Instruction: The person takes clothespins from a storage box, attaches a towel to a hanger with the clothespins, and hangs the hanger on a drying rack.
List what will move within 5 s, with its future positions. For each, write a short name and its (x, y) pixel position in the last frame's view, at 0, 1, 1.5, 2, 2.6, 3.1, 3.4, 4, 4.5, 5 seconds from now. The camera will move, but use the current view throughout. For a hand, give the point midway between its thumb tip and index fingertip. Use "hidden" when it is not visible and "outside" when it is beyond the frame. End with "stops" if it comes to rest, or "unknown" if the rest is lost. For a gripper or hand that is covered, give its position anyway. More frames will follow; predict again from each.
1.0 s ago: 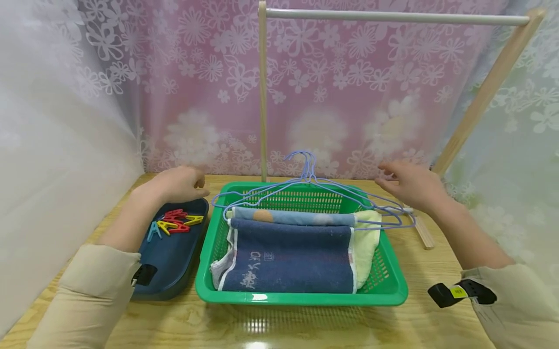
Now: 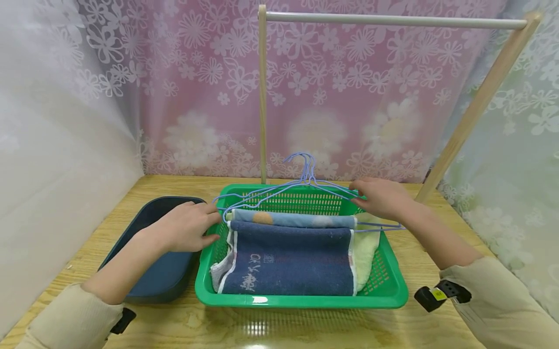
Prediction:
light blue wire hanger: (309, 183) (309, 183) (311, 182) (313, 177) (316, 178) (322, 177) (324, 174) (327, 172) (336, 160) (361, 136)
navy towel with white trim: (290, 259) (290, 259) (290, 259) (289, 259) (289, 259) (289, 261) (289, 259) (291, 259) (292, 255) (293, 247)
right hand: (356, 197) (362, 200) (372, 206) (378, 199) (384, 203) (391, 206) (396, 200) (406, 185) (418, 179) (436, 170)

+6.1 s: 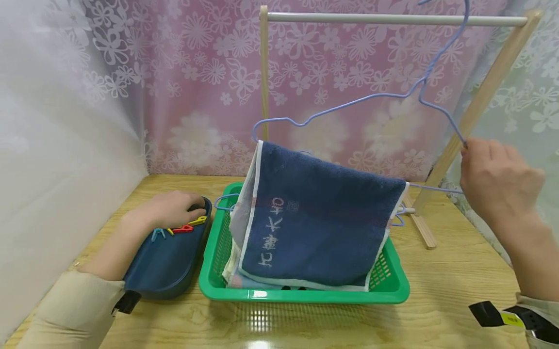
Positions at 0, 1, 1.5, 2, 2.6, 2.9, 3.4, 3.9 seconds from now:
light blue wire hanger: (416, 98) (405, 103) (399, 111) (399, 112) (399, 112) (398, 112) (397, 112) (391, 111)
red clothespin: hidden hidden hidden hidden hidden hidden (182, 188) (187, 177)
left hand: (212, 214) (192, 213) (194, 217) (192, 218) (192, 210) (189, 205) (189, 187) (196, 174)
right hand: (475, 149) (468, 148) (463, 153) (461, 155) (461, 156) (462, 156) (462, 154) (457, 153)

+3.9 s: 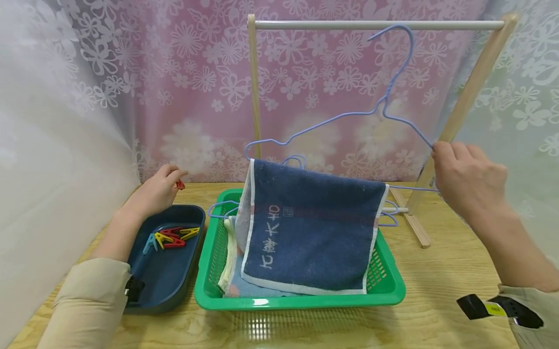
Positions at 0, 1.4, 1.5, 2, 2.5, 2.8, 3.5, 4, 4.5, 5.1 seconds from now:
light blue wire hanger: (379, 114) (371, 112) (370, 112) (368, 113) (368, 113) (367, 114) (369, 115) (361, 116) (366, 123) (360, 118)
red clothespin: (180, 184) (235, 162) (240, 164) (251, 171) hidden hidden hidden hidden hidden hidden
left hand: (190, 181) (243, 159) (247, 161) (256, 167) (260, 176) (254, 176) (254, 177) (252, 174) stops
right hand: (442, 153) (437, 147) (437, 146) (437, 147) (440, 146) (441, 144) (445, 138) (435, 144) (437, 152) (430, 155)

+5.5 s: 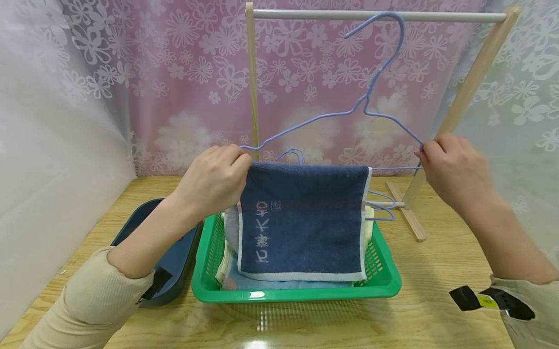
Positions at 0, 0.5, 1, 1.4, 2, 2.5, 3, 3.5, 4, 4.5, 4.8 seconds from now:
light blue wire hanger: (360, 113) (353, 112) (343, 106) (343, 101) (345, 102) (350, 103) (351, 107) stops
red clothespin: hidden (244, 169) (244, 156) (244, 155) (246, 154) (247, 155) stops
left hand: (247, 168) (245, 167) (246, 166) (218, 170) (177, 193) (182, 212) (188, 223) (187, 226) (188, 222) (184, 214) (181, 205)

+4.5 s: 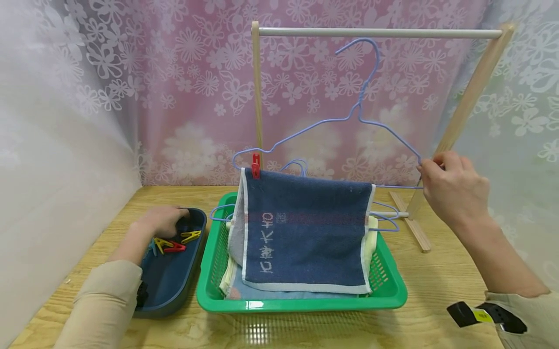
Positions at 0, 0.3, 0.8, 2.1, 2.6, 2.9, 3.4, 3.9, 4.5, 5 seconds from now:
navy towel with white trim: (305, 233) (305, 232) (304, 232) (304, 232) (305, 234) (304, 234) (309, 239) (311, 242) stops
red clothespin: hidden hidden hidden (259, 184) (297, 166) (320, 163) (359, 176) (365, 181) hidden hidden
left hand: (189, 223) (187, 213) (196, 194) (274, 180) (313, 165) (336, 160) (372, 169) (376, 173) (373, 176) (371, 180)

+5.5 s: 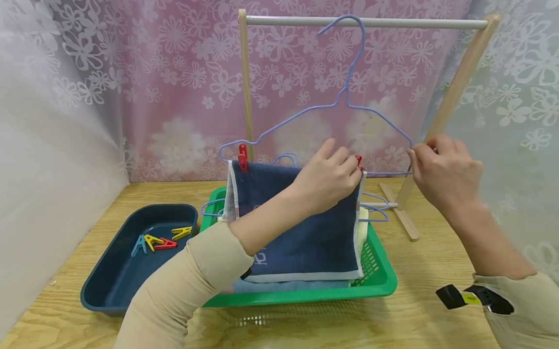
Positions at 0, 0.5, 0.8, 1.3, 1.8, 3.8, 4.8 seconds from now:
light blue wire hanger: (342, 106) (355, 93) (378, 81) (430, 50) (452, 28) (446, 82) (450, 86)
navy towel with white trim: (306, 233) (307, 220) (320, 207) (345, 184) (367, 164) (402, 171) (396, 167)
red clothespin: (243, 157) (252, 147) (266, 132) (299, 103) (322, 85) (376, 113) (392, 109)
red clothespin: (358, 162) (366, 160) (384, 153) (422, 134) (443, 113) (445, 139) (439, 144)
left hand: (355, 171) (312, 173) (279, 164) (241, 143) (255, 139) (260, 143) (259, 143)
right hand: (420, 150) (439, 143) (463, 139) (512, 122) (537, 102) (519, 149) (496, 149)

